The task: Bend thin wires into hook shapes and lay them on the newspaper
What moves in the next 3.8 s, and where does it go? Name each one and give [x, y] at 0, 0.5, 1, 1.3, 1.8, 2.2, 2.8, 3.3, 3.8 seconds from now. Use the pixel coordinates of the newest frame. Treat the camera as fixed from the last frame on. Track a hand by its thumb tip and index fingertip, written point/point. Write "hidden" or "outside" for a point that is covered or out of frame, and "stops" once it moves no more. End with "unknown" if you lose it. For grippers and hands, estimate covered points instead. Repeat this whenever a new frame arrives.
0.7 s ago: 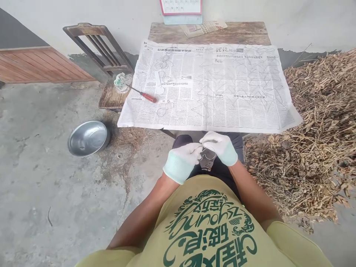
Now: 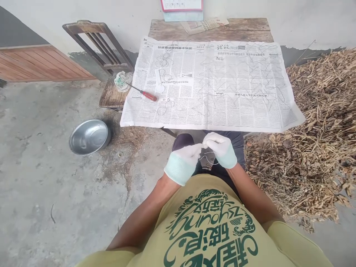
thin metal wire: [207, 155] [206, 152] [210, 153] [211, 158] [210, 158] [211, 155] [212, 157] [212, 157] [202, 146]
left hand: [197, 150]/[205, 154] [199, 145]/[202, 147] [205, 148]/[204, 155] [206, 151]/[204, 156] [203, 155]/[205, 155] [206, 158]/[209, 157] [208, 154]/[205, 151] [203, 151]/[202, 148] [198, 147]/[197, 144]
right hand: [207, 143]/[205, 148] [213, 137]/[209, 142] [211, 139]/[207, 146] [209, 146]/[204, 152] [208, 149]/[202, 146] [207, 152]/[204, 149] [208, 148]/[205, 151] [208, 148]/[205, 149] [214, 149]/[209, 151]

